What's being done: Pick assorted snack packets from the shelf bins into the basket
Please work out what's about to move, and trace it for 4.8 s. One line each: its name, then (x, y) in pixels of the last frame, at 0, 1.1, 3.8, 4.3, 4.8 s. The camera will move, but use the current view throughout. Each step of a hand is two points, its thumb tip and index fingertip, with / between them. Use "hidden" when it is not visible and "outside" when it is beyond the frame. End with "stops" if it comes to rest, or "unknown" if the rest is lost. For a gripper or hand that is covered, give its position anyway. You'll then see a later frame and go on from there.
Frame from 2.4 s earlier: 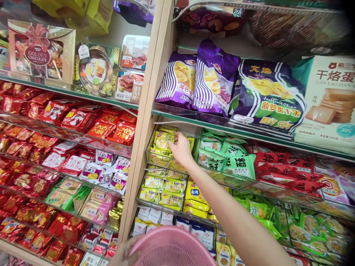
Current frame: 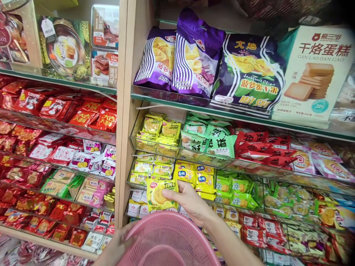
pink plastic basket: (165, 245) (169, 261) (113, 246) (129, 233) (140, 216)
yellow cookie packet: (162, 194) (160, 261) (105, 248) (117, 242) hidden
left hand: (141, 234)/(147, 222) (147, 238)/(152, 225) (116, 209)/(125, 208) (132, 205)/(133, 211) (131, 205)/(131, 211)
right hand: (164, 193)/(159, 184) (158, 257)/(158, 253) unknown

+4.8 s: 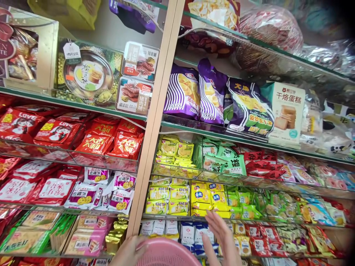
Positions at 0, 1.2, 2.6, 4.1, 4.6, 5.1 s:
pink plastic basket: (164, 255) (165, 261) outside outside outside outside
yellow cookie packet: (185, 151) (181, 150) (171, 150) hidden hidden outside
left hand: (150, 243)/(149, 251) (150, 241)/(151, 237) (151, 243)/(152, 238) (152, 245)/(154, 250) stops
right hand: (204, 226)/(207, 206) (179, 151)/(177, 154) (181, 146)/(180, 147) unknown

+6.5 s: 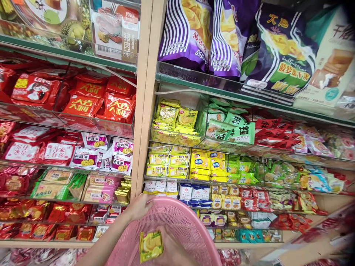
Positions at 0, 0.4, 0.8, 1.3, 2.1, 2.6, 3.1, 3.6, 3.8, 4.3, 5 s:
pink plastic basket: (162, 238) (165, 236) (164, 236) (163, 220) (164, 208) (166, 210) (168, 212) (165, 215) (164, 217) (161, 231) (160, 236)
yellow cookie packet: hidden hidden hidden (152, 230) hidden hidden (164, 221) (154, 225) (154, 227) (160, 244) (157, 243)
yellow cookie packet: (151, 246) (152, 245) (158, 238) (161, 230) hidden hidden hidden (162, 225) (163, 227) (161, 239) (159, 239)
yellow cookie packet: (187, 118) (187, 118) (187, 118) (187, 118) (182, 117) (182, 116) (178, 112) (171, 102) (171, 105) (154, 221) (160, 229)
left hand: (155, 201)/(159, 196) (157, 201)/(160, 197) (154, 202)/(159, 197) (151, 198)/(156, 195) (150, 198)/(152, 194) (151, 198)/(154, 194) (151, 198)/(153, 194) (152, 198)/(154, 194) (151, 198)/(153, 194) (153, 200)/(156, 198) (151, 201)/(156, 197)
right hand: (156, 265)/(153, 235) outside/(152, 228) (162, 258)/(159, 221) (159, 247)/(154, 211) (180, 101)/(181, 107) (178, 104)/(177, 108) (178, 100)/(177, 102) (184, 100)/(186, 100) (188, 102)/(190, 107) (171, 211)/(173, 221) (170, 230)/(173, 238)

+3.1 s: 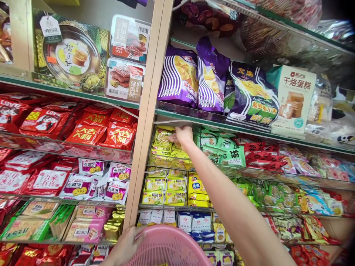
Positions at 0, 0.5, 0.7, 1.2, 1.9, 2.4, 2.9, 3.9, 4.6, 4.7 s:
pink plastic basket: (166, 251) (164, 256) (162, 259) outside outside outside outside hidden (162, 259) (162, 260)
yellow cookie packet: (163, 265) outside outside outside outside hidden hidden hidden hidden hidden
yellow cookie packet: (175, 137) (169, 128) (169, 132) (150, 265) outside outside outside hidden outside outside
left hand: (148, 232)/(149, 227) (148, 233)/(150, 227) (148, 232)/(150, 227) (150, 235)/(153, 233) stops
right hand: (176, 128)/(175, 129) (181, 129)/(183, 129) (185, 132)/(187, 136) (171, 250)/(173, 264) outside outside outside (155, 206)/(150, 203) (184, 140)/(179, 129) (185, 139)/(181, 130)

